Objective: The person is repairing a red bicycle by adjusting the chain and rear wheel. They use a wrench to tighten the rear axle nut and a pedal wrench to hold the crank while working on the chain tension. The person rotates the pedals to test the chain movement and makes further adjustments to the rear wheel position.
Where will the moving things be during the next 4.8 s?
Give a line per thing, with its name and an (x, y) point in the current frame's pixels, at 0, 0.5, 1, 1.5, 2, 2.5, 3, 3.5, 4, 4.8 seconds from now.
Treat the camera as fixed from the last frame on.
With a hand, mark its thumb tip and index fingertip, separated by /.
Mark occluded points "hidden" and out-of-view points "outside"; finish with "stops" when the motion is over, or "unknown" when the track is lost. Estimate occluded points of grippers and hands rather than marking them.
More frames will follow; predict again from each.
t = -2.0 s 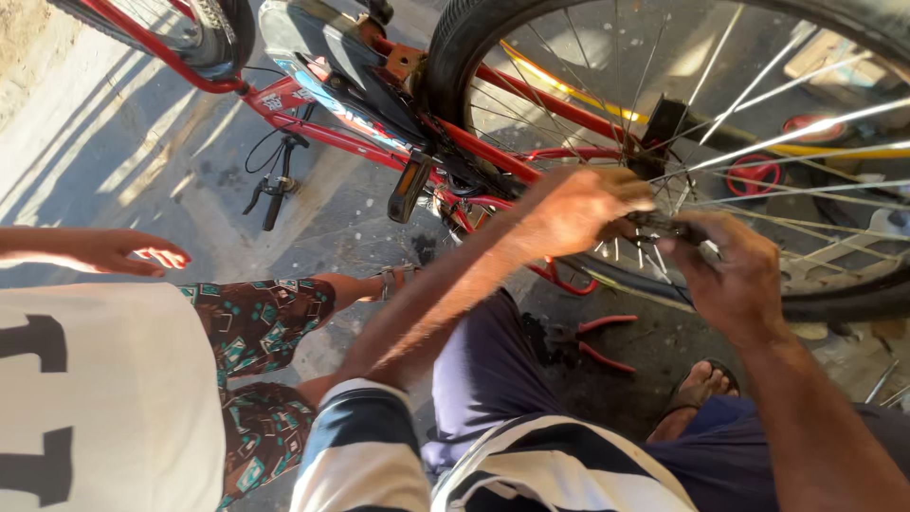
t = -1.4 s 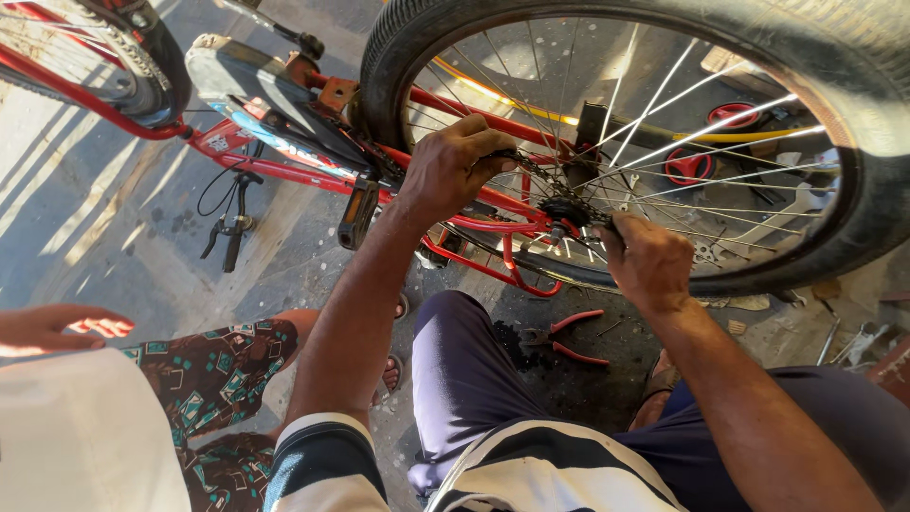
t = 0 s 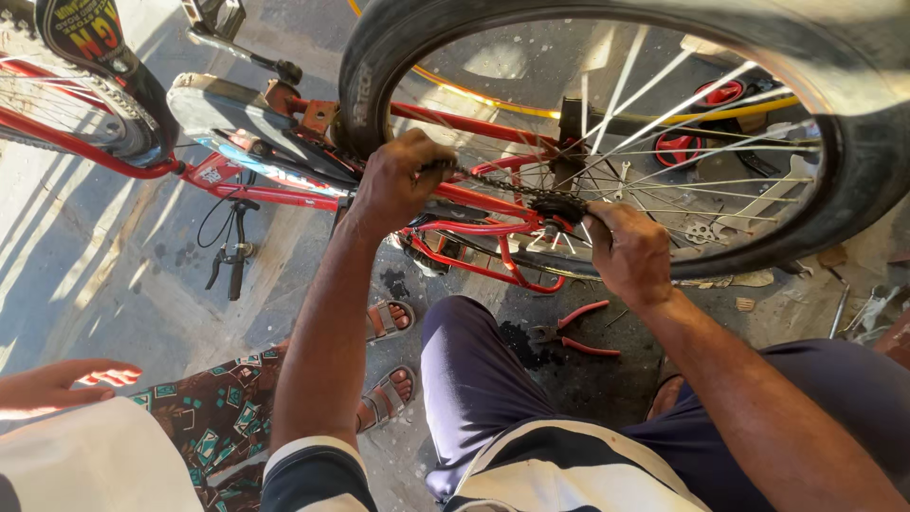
red bicycle: (377, 171) (371, 177) (368, 179) (354, 192) (354, 192) (354, 192) (341, 193) (337, 194) (367, 237) (354, 231)
left hand: (447, 168)/(452, 155) (376, 130)/(379, 114) (420, 168)/(422, 157) (447, 300)/(434, 293) outside (104, 80)/(115, 91) (201, 80)/(221, 99) (204, 70)/(221, 85) (382, 292)/(394, 283) (392, 298)/(402, 299)
right hand: (587, 216)/(589, 208) (580, 227)/(588, 213) (562, 285)/(557, 258) (573, 358)/(553, 333) (733, 232)/(714, 194) (263, 110)/(259, 75) (304, 145)/(315, 151) (299, 166)/(310, 176) (304, 151)/(286, 150) (307, 150)/(307, 151)

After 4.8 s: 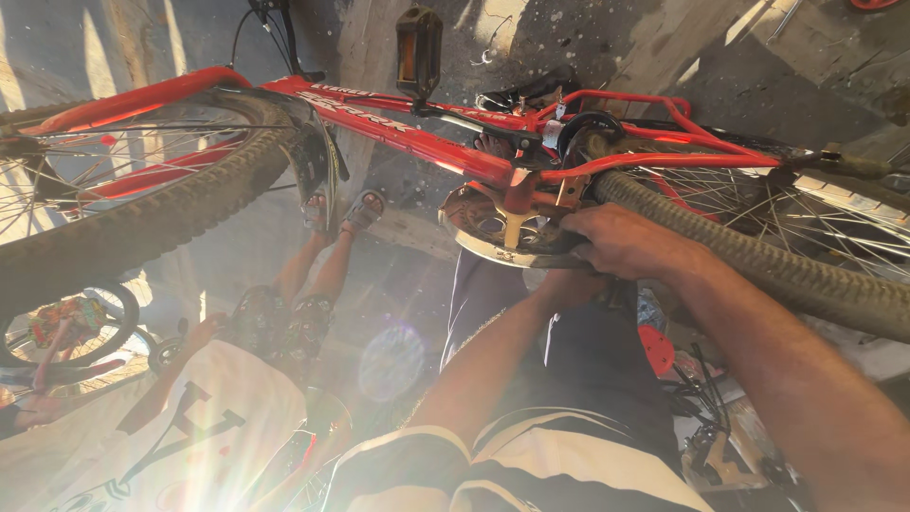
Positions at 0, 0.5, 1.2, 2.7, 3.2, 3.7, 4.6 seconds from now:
red bicycle: (519, 178) (519, 180) (516, 178) (508, 163) (511, 147) (511, 147) (527, 169)
left hand: (604, 285)/(604, 275) (606, 293)/(606, 273) (543, 348)/(546, 294) (476, 240)/(451, 221) (724, 303)/(740, 268) (615, 321)/(623, 301) (578, 235)/(579, 230)
right hand: (581, 255)/(562, 231) (562, 248)/(550, 237) (572, 252)/(549, 234) (611, 376)/(618, 359) (636, 381)/(647, 368) (668, 372)/(676, 356) (616, 258)/(603, 214)

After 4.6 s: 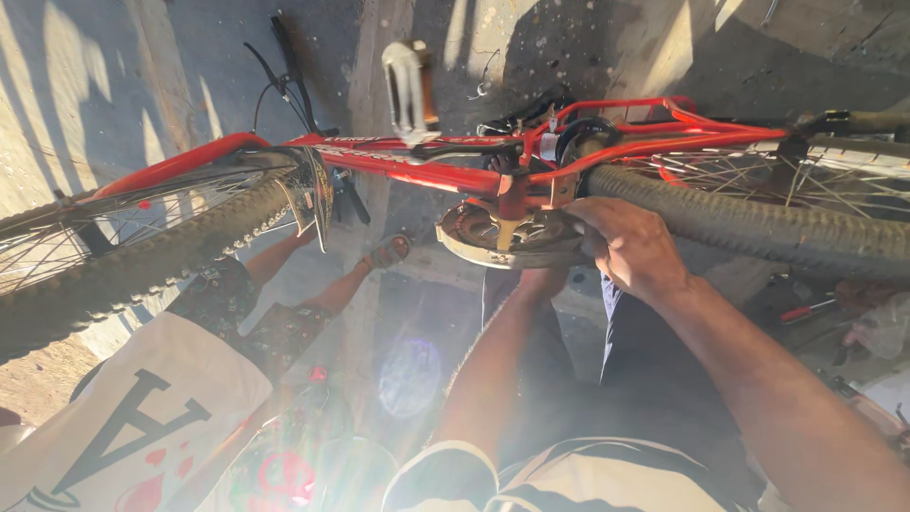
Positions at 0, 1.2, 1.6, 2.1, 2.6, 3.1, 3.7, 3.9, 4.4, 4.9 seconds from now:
red bicycle: (512, 185) (514, 176) (534, 176) (554, 182) (526, 182) (518, 183) (520, 182) (520, 184) (513, 185) (510, 183)
left hand: (575, 242)/(577, 238) (610, 302)/(587, 274) (610, 303)/(589, 274) (587, 320)/(569, 294) (597, 316)/(577, 290) stops
right hand: (596, 252)/(571, 209) (672, 213)/(677, 193) (738, 221)/(762, 196) (824, 223)/(857, 211) (774, 202)/(792, 191) (763, 199)/(781, 186) (752, 205)/(770, 193) (751, 204)/(770, 192) (746, 204)/(765, 191) (742, 200)/(761, 186)

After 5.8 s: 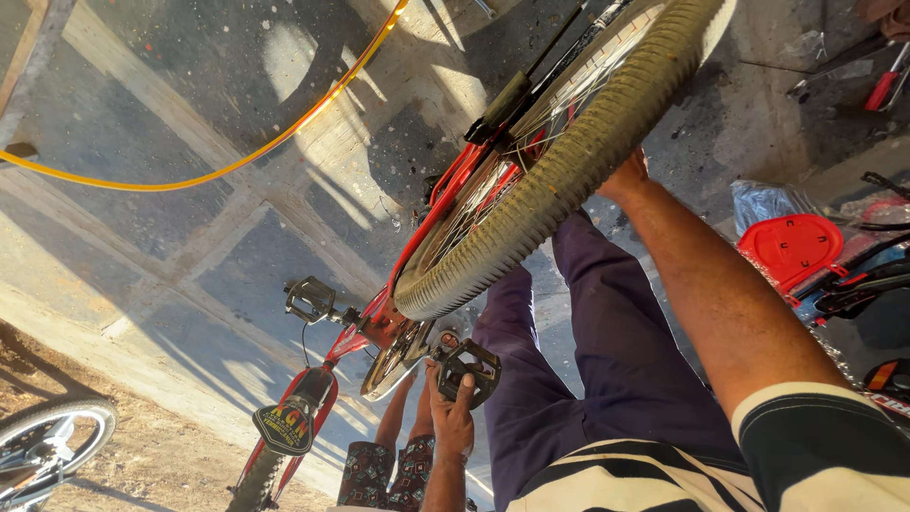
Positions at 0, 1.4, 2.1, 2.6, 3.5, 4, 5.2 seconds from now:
red bicycle: (391, 313) (372, 336) (378, 331) (376, 336) (427, 293) (379, 332) (370, 338)
left hand: (465, 377)/(458, 360) (501, 311)/(505, 310) (439, 287)/(438, 276) (449, 285)/(447, 276) (461, 287)/(455, 282) (442, 283)/(419, 274) (508, 323)/(500, 303)
right hand: (569, 160)/(574, 133) (383, 375)/(373, 360) (377, 374)/(378, 356) (371, 396)/(368, 376) (516, 272)/(505, 254) (423, 380)/(396, 375) (381, 380)/(389, 363)

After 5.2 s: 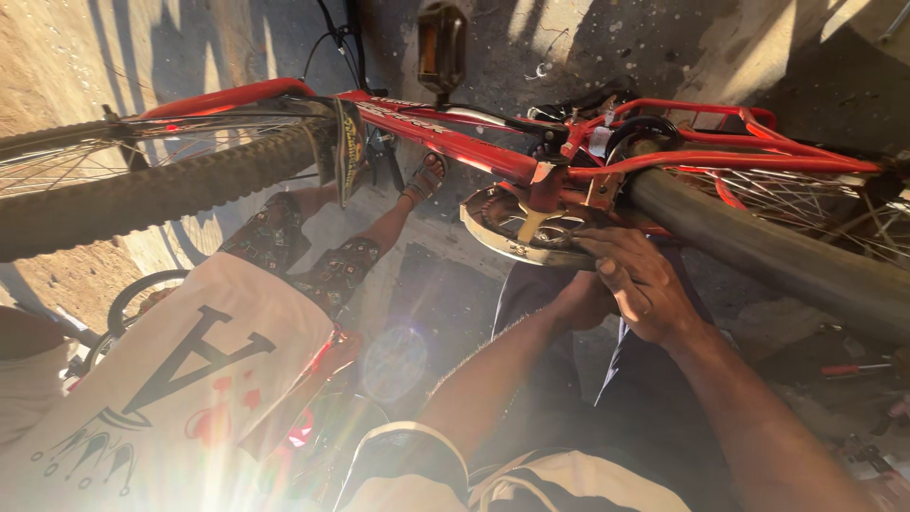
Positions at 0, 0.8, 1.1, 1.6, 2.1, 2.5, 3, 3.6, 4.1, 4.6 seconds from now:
red bicycle: (543, 178) (560, 175) (601, 188) (659, 229) (672, 248) (672, 214) (651, 226) (630, 233) (589, 162) (627, 132)
left hand: (628, 297)/(637, 274) (552, 349)/(563, 304) (515, 354)/(506, 305) (840, 317)/(895, 242) (829, 305)/(891, 254) (810, 288)/(892, 243) (829, 273)/(891, 255) (888, 297)/outside (717, 264)/(700, 252) (664, 190)/(668, 166)
right hand: (603, 261)/(582, 239) (658, 271)/(653, 241) (656, 350)/(663, 330) (699, 368)/(711, 347) (799, 284)/(798, 271) (816, 253)/(801, 248) (818, 260)/(798, 249) (813, 251)/(790, 239) (810, 246)/(789, 236) (785, 239)/(802, 228)

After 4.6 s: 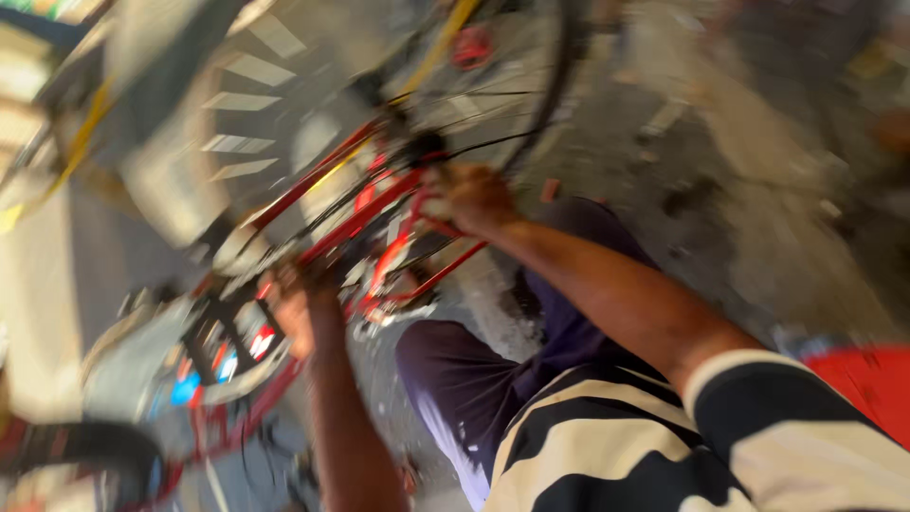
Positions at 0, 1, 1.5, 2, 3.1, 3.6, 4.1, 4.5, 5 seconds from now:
red bicycle: (284, 270) (305, 260) (315, 256) (275, 303) (281, 291) (284, 287) (278, 292) (285, 298) (285, 303)
long steel ring wrench: hidden (826, 218) (707, 206) hidden (702, 122) (477, 203) (460, 201) (537, 208) (531, 200)
right hand: (430, 201)/(430, 186) (827, 204)/(840, 210) (684, 219)/(682, 218) (578, 190)/(590, 190) (690, 123)/(715, 124) (466, 214)/(468, 219) (451, 210)/(445, 215) (532, 206)/(516, 198) (541, 207)/(518, 190)

